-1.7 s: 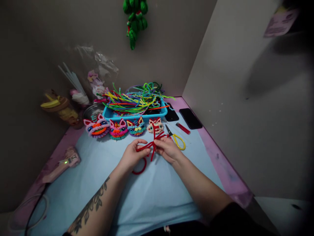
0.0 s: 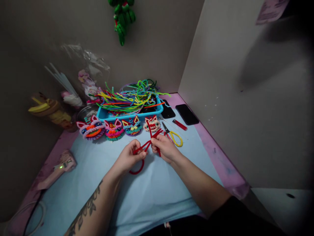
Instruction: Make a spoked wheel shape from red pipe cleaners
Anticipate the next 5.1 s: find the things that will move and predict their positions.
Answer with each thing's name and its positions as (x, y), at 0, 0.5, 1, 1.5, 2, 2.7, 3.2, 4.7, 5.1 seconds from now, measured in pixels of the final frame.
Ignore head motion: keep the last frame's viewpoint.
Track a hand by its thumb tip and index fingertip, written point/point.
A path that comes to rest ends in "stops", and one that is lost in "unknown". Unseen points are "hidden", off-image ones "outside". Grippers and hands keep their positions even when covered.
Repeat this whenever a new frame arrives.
red pipe cleaner spoke bundle: (152, 140) (154, 136) (156, 137) (157, 136) (149, 148) (142, 146) (148, 152) (147, 146) (145, 147)
left hand: (148, 153)/(139, 151) (147, 148)/(146, 151) (151, 153)/(144, 159) (150, 161)/(149, 145) (147, 152)/(145, 156) (143, 147)/(140, 152) (149, 152)/(146, 159) (146, 147)/(145, 151) (147, 149)/(147, 150)
right hand: (150, 139)/(155, 143) (154, 135)/(159, 139) (154, 137)/(161, 139) (156, 134)/(160, 138) (149, 147)/(153, 150) (149, 147)/(149, 146) (151, 141)/(150, 139) (148, 141)/(150, 136) (147, 143)/(149, 141)

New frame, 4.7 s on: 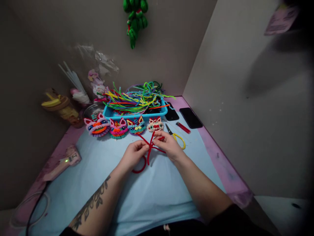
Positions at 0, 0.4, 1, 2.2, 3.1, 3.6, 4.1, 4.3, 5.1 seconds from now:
red pipe cleaner spoke bundle: (151, 146) (149, 147) (154, 155) (156, 157) (149, 149) (141, 142) (134, 137) (133, 138) (145, 143)
left hand: (150, 147)/(148, 150) (151, 148)/(150, 150) (157, 155)/(151, 163) (160, 158)/(153, 165) (152, 148)/(150, 154) (142, 140)/(142, 146) (134, 134)/(136, 141) (133, 135)/(135, 141) (150, 146)/(143, 146)
right hand: (153, 140)/(154, 136) (151, 142)/(153, 141) (154, 141)/(157, 144) (156, 141)/(159, 145) (158, 134)/(159, 139) (155, 139)/(156, 145) (145, 148)/(146, 152) (147, 148)/(149, 152) (146, 144)/(147, 145)

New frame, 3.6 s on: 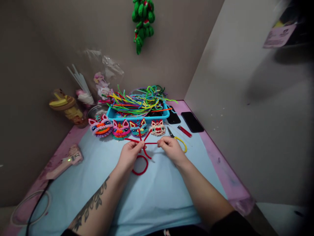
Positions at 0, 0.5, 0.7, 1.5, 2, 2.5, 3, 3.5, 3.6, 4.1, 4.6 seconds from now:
red pipe cleaner spoke bundle: (144, 144) (137, 139) (136, 140) (148, 145) (156, 141) (159, 139) (156, 144) (154, 144) (155, 143) (154, 141) (148, 145)
left hand: (145, 141)/(144, 147) (137, 136)/(138, 143) (136, 136)/(137, 143) (152, 148)/(145, 147) (146, 142)/(144, 143) (146, 146)/(146, 151) (146, 143)/(145, 140) (142, 141)/(142, 144) (143, 141)/(142, 143) (148, 144)/(144, 137) (149, 146)/(148, 149)
right hand: (157, 141)/(158, 147) (148, 150)/(148, 154) (150, 150)/(151, 154) (149, 146)/(150, 147) (156, 139)/(159, 144) (158, 138)/(162, 144) (154, 144)/(158, 148) (153, 143)/(157, 147) (153, 143)/(157, 147) (155, 141)/(156, 145) (150, 150)/(150, 150)

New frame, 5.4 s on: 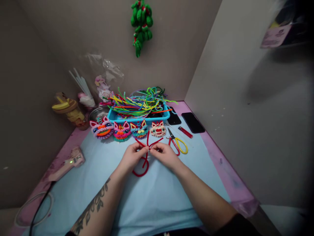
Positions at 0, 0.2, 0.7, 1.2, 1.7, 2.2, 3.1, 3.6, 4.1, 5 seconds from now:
red pipe cleaner spoke bundle: (148, 147) (150, 145) (151, 145) (151, 145) (151, 145) (151, 146) (146, 148) (144, 147) (142, 145) (139, 145)
left hand: (149, 147)/(148, 150) (149, 146)/(146, 141) (152, 152)/(152, 146) (151, 152)/(152, 144) (151, 152)/(150, 141) (149, 147)/(147, 141) (148, 148)/(145, 151) (146, 147)/(143, 151) (144, 145)/(140, 149) (140, 146)/(137, 148)
right hand: (150, 150)/(151, 152) (152, 147)/(152, 149) (159, 147)/(154, 147) (159, 148)/(153, 148) (158, 147)/(154, 146) (154, 148)/(155, 148) (151, 153)/(151, 154) (150, 154)/(151, 153) (150, 155)/(150, 153) (151, 159)/(151, 156)

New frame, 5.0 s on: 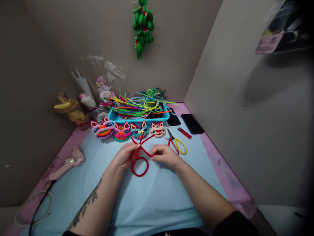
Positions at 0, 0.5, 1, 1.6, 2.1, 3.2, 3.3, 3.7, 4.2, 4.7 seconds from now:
red pipe cleaner spoke bundle: (140, 146) (138, 149) (144, 154) (147, 141) (147, 144) (143, 144) (143, 144) (142, 144) (139, 142) (139, 141)
left hand: (141, 146)/(138, 148) (140, 149)/(138, 152) (145, 153)/(142, 155) (147, 144)/(146, 141) (148, 145)/(148, 145) (143, 143)/(142, 148) (143, 143)/(142, 147) (143, 143)/(141, 147) (140, 141)/(137, 145) (139, 141)/(138, 144)
right hand: (151, 160)/(151, 156) (155, 152)/(153, 145) (149, 154)/(152, 156) (155, 143)/(155, 146) (150, 148)/(150, 149) (147, 153)/(146, 153) stops

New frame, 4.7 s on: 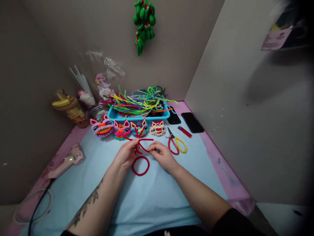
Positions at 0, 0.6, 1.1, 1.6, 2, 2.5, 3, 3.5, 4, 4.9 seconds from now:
red pipe cleaner spoke bundle: (139, 140) (137, 139) (148, 145) (153, 140) (149, 143) (148, 144) (146, 144) (144, 143) (142, 142) (139, 140)
left hand: (139, 140)/(138, 143) (138, 138)/(134, 145) (148, 147)/(146, 149) (148, 144)/(141, 135) (148, 144)/(141, 136) (148, 144)/(138, 142) (146, 143)/(136, 144) (145, 143)/(134, 144) (143, 142)/(133, 144) (139, 141)/(134, 144)
right hand: (150, 151)/(148, 153) (151, 148)/(148, 147) (149, 149)/(149, 151) (155, 142)/(155, 145) (149, 147)/(149, 147) (149, 149)/(148, 148) (148, 150)/(148, 148) (149, 150)/(148, 151) stops

